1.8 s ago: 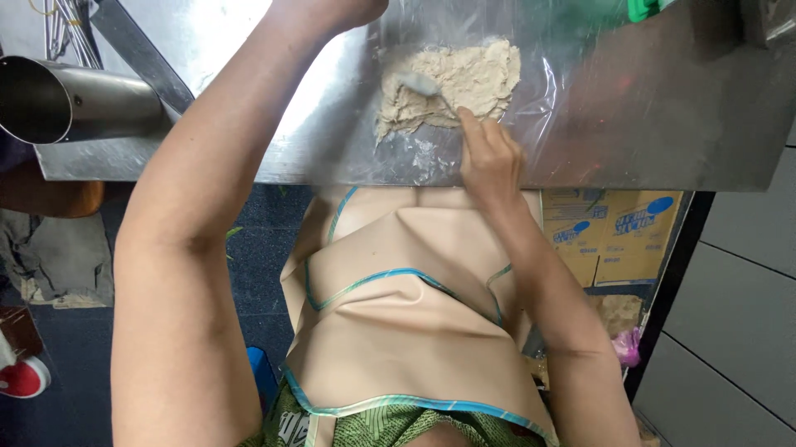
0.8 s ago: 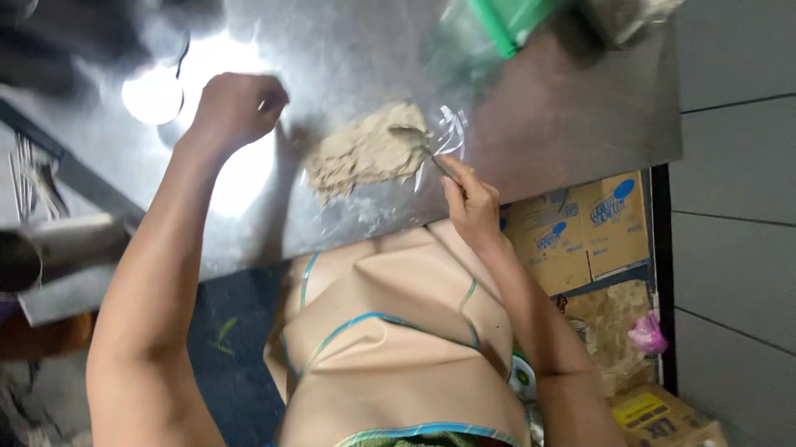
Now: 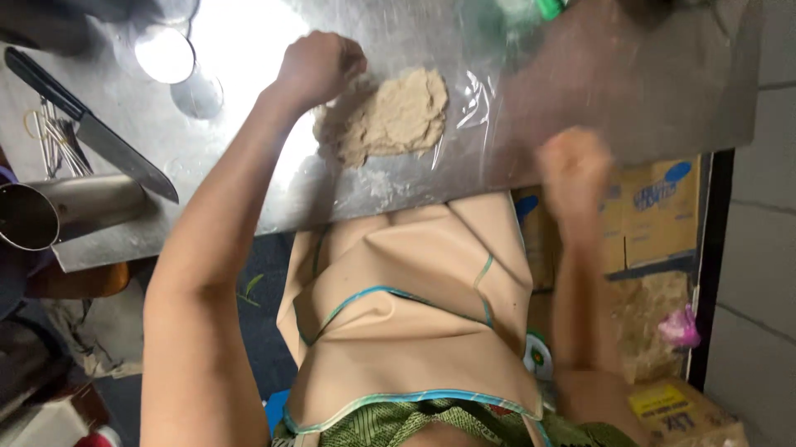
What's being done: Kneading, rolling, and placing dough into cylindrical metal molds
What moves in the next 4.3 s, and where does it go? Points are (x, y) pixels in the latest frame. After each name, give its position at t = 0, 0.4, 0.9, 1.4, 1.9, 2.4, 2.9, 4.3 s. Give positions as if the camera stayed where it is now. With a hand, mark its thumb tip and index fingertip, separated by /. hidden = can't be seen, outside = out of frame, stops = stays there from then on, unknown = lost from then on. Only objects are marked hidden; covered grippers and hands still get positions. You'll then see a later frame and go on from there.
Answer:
beige dough: (386, 117) (386, 117) (386, 117) (386, 117) (386, 117) (386, 117) (383, 122) (402, 154)
clear plastic sheet: (396, 124) (395, 129) (396, 135) (396, 135) (394, 137) (392, 137) (395, 128) (405, 147)
left hand: (353, 65)/(360, 73) (370, 69)/(364, 73) (298, 244)/(305, 213) (303, 223)/(303, 224) (295, 220)/(297, 222) (291, 224)/(297, 219) (266, 182)/(269, 181) (402, 133)/(395, 145)
right hand: (557, 147)/(551, 154) (443, 187)/(436, 205) (500, 174)/(504, 143) (516, 155)/(535, 145) (507, 143)/(525, 140) (504, 150)/(500, 151) (536, 102)/(554, 93) (416, 130)/(424, 145)

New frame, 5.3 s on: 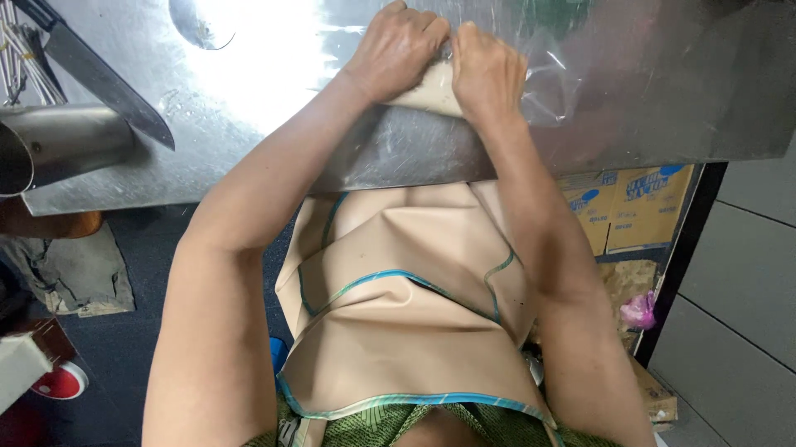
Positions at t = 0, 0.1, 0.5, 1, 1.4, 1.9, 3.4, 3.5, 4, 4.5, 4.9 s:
beige dough: (433, 87) (432, 86) (437, 97) (429, 92) (441, 68) (441, 68) (423, 86) (428, 71) stops
clear plastic sheet: (445, 77) (444, 76) (444, 83) (434, 90) (453, 55) (469, 64) (436, 96) (449, 66) (448, 66) (447, 59) (430, 60)
left hand: (431, 42)/(430, 44) (430, 35)/(430, 40) (435, 51)/(432, 55) (422, 77)/(413, 83) (440, 24)/(422, 25) (403, 31)/(414, 31) (444, 117)/(437, 117) (457, 39)/(464, 31) (455, 48)/(454, 45) (358, 41)/(357, 33) (387, 28)/(373, 29)
right hand: (453, 34)/(468, 49) (451, 28)/(465, 45) (459, 58)/(471, 65) (425, 101)/(443, 92) (472, 49)/(495, 46) (667, 84)/(686, 61) (465, 124)/(459, 123) (487, 50)/(465, 49) (477, 58)/(469, 59) (556, 40)/(547, 54) (392, 41)/(383, 42)

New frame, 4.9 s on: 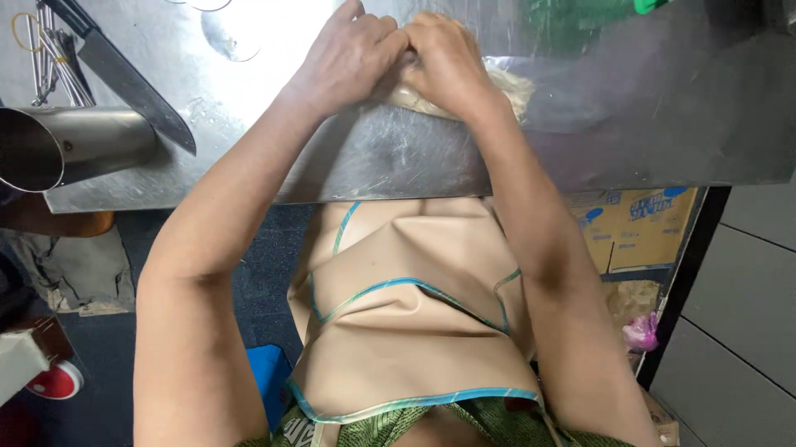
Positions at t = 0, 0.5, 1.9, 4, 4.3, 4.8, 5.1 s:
beige dough: (448, 89) (432, 94) (450, 100) (432, 91) (443, 95) (449, 79) (446, 75)
clear plastic sheet: (448, 79) (436, 85) (454, 96) (438, 81) (451, 80) (455, 68) (451, 66)
left hand: (408, 48)/(395, 48) (402, 61)/(375, 62) (445, 96)/(439, 98) unknown
right hand: (412, 60)/(403, 61) (456, 96)/(478, 97) (471, 97)/(485, 104) (487, 98)/(503, 83) (476, 69)/(490, 75) (372, 124)/(415, 69) (421, 109)/(475, 65)

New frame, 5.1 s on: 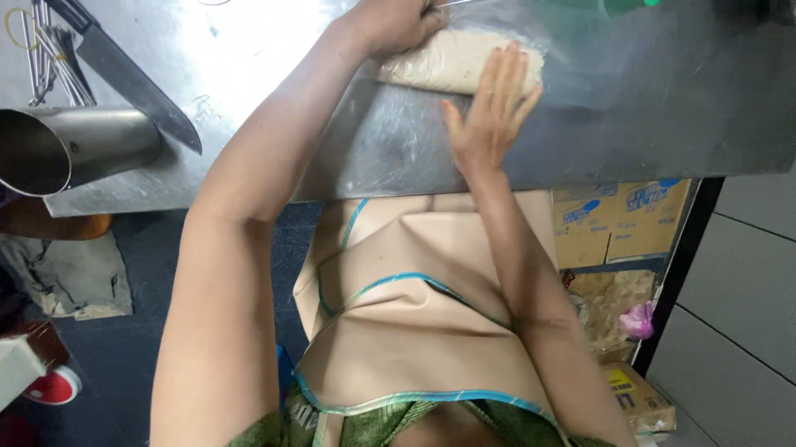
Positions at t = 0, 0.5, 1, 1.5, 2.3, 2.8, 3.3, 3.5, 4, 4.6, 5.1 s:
beige dough: (458, 62) (442, 42) (438, 46) (438, 45) (438, 48) (435, 49) (437, 60) (439, 63) (443, 118) (439, 119) (436, 117)
clear plastic sheet: (463, 52) (446, 35) (440, 39) (441, 38) (443, 38) (442, 42) (443, 53) (444, 59) (442, 126) stops
left hand: (439, 17)/(432, 21) (413, 3)/(404, 12) (410, 11)/(398, 23) (415, 7)/(409, 15) (414, 14)/(398, 29) (403, 16)/(400, 28) (397, 51)/(400, 43) (397, 62)/(400, 49) (409, 185)/(407, 161) (398, 165)/(416, 151) (401, 174)/(411, 173)
right hand: (431, 98)/(489, 51) (357, 122)/(378, 57) (328, 144)/(355, 75) (339, 133)/(373, 63) (442, 80)/(504, 38) (433, 82)/(492, 34) (432, 87)/(498, 43) (438, 98)/(480, 45) (383, 201)/(388, 135) (438, 150)/(462, 90) (418, 148)/(435, 94)

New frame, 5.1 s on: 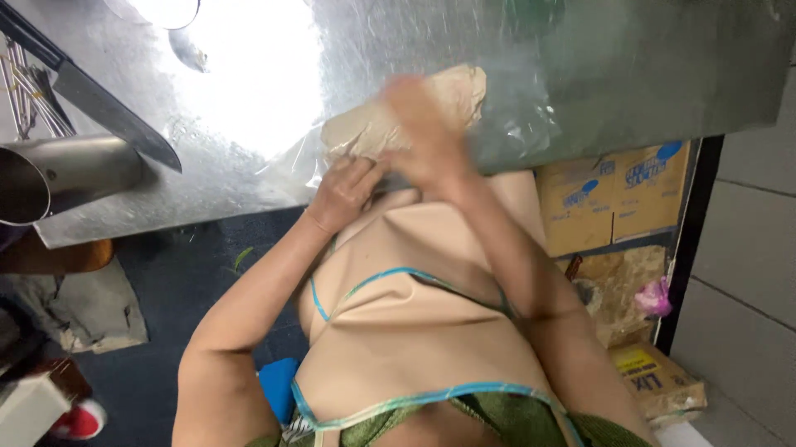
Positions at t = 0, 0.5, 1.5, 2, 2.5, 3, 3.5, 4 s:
beige dough: (400, 114) (405, 117) (392, 73) (398, 86) (398, 110) (411, 96) (387, 84) (388, 81)
clear plastic sheet: (403, 127) (407, 127) (397, 63) (405, 101) (404, 120) (416, 85) (393, 61) (403, 55)
left hand: (373, 174)/(383, 171) (366, 175)/(387, 165) (378, 49)/(370, 52) (383, 98)/(384, 101) (381, 131)/(386, 132) (370, 73)/(368, 74) (262, 43)/(266, 33) (357, 33)/(365, 38)
right hand: (388, 147)/(398, 93) (405, 163)/(427, 101) (407, 57)/(411, 48) (421, 109)/(417, 101) (413, 139)/(403, 130) (454, 77)/(455, 76) (510, 35)/(513, 37) (460, 24)/(465, 27)

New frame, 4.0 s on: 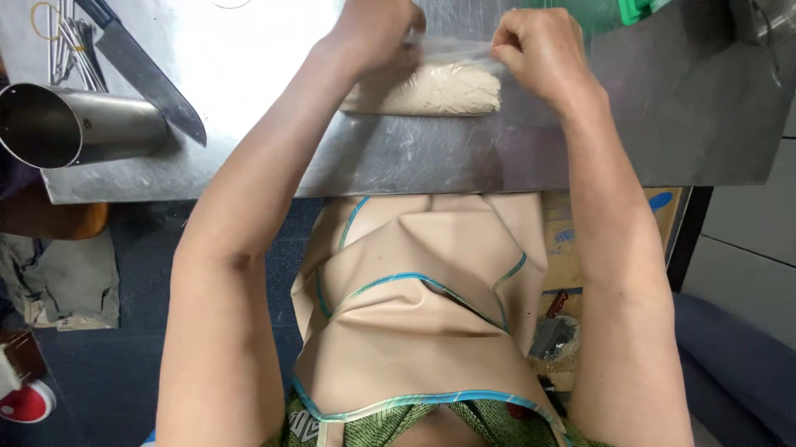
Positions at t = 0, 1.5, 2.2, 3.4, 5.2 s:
beige dough: (420, 91) (428, 104) (433, 103) (423, 97) hidden
clear plastic sheet: (438, 68) (442, 96) (449, 97) (434, 90) hidden
left hand: (397, 42)/(404, 48) (411, 88)/(412, 85) (408, 86)/(410, 86) (402, 65)/(402, 77) unknown
right hand: (496, 48)/(501, 51) (459, 98)/(474, 95) (489, 104)/(512, 103) (466, 82)/(480, 91) unknown

